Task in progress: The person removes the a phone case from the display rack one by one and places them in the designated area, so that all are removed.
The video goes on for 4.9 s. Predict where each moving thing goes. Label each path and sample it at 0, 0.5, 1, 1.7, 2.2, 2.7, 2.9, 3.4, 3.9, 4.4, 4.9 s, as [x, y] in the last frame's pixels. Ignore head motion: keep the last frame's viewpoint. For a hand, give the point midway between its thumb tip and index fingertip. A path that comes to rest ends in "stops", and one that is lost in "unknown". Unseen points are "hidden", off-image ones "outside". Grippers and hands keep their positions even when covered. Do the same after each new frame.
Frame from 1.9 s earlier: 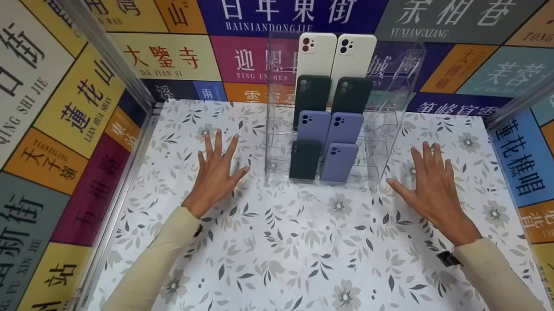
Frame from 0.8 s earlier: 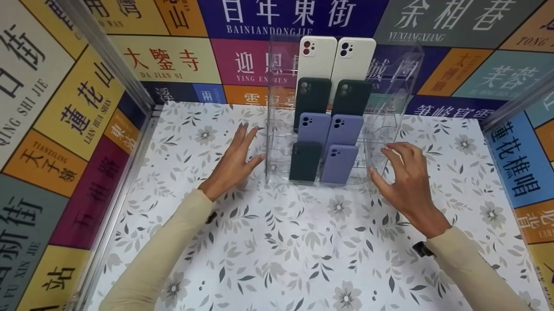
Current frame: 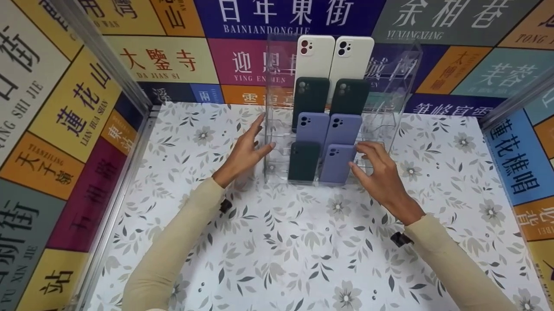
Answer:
purple phone case: [337, 163] [337, 163] [337, 164] [328, 171] [300, 192] [283, 207] [278, 210] [262, 221] [253, 222] [250, 219] [249, 218]
right hand: [357, 152] [357, 149] [357, 149] [350, 157] [319, 172] [299, 181] [293, 184] [277, 192] [268, 193] stops

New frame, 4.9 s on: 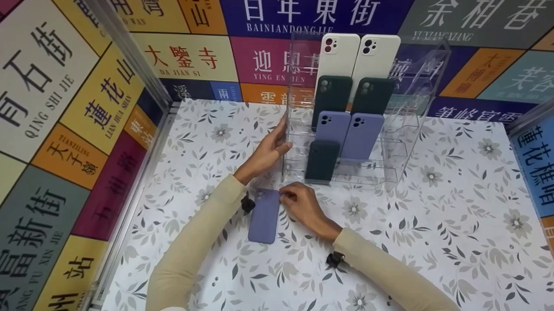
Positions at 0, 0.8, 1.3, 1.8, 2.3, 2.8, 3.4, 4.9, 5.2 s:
right hand: [286, 190] [319, 181] [339, 166] [345, 151] [343, 144] [341, 143] [341, 144] [349, 150] [348, 155]

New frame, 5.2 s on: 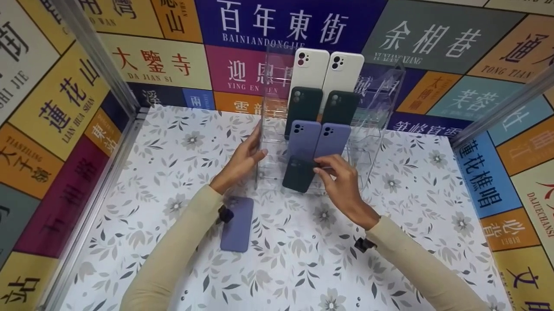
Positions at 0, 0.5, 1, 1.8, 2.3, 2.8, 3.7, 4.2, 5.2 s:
dark green phone case: [299, 175] [291, 187] [285, 193] [283, 201] [276, 216] [270, 223] [265, 225] stops
right hand: [319, 161] [309, 172] [304, 177] [302, 181] [295, 189] [289, 195] [282, 197] [296, 193] [327, 175]

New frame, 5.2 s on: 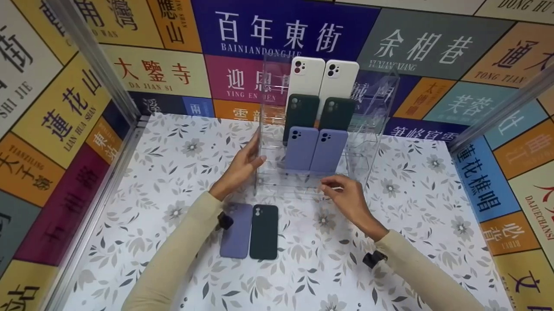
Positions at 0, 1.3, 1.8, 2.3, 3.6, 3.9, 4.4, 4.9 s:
purple phone case: [328, 151] [328, 151] [328, 151] [328, 152] [327, 180] [321, 192] [309, 214] [300, 226]
right hand: [325, 181] [349, 141] [351, 130] [349, 133] [348, 161] [340, 173] [325, 188] [316, 197]

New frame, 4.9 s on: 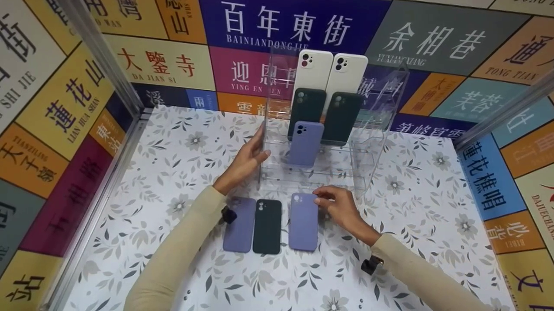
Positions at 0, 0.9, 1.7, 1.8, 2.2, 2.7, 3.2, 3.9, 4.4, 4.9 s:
purple phone case: [305, 143] [305, 143] [305, 143] [305, 143] [305, 143] [305, 143] [305, 143] [305, 143] [305, 146] [316, 143]
right hand: [320, 192] [309, 199] [325, 186] [328, 183] [342, 166] [345, 146] [335, 134] [328, 126] [325, 128] [340, 127]

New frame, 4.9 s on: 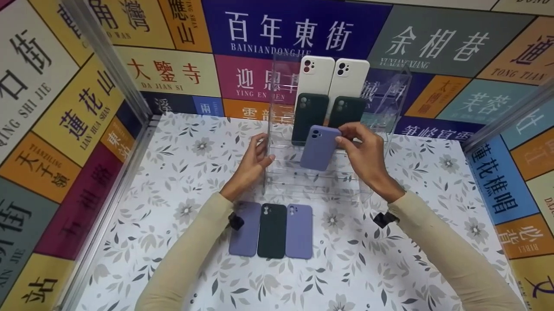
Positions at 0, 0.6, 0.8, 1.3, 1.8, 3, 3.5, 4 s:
purple phone case: [319, 148] [326, 172] [327, 180] [336, 195] [338, 209] [326, 233] stops
right hand: [343, 131] [347, 156] [348, 163] [355, 176] [357, 185] [340, 206] [352, 190] [375, 157]

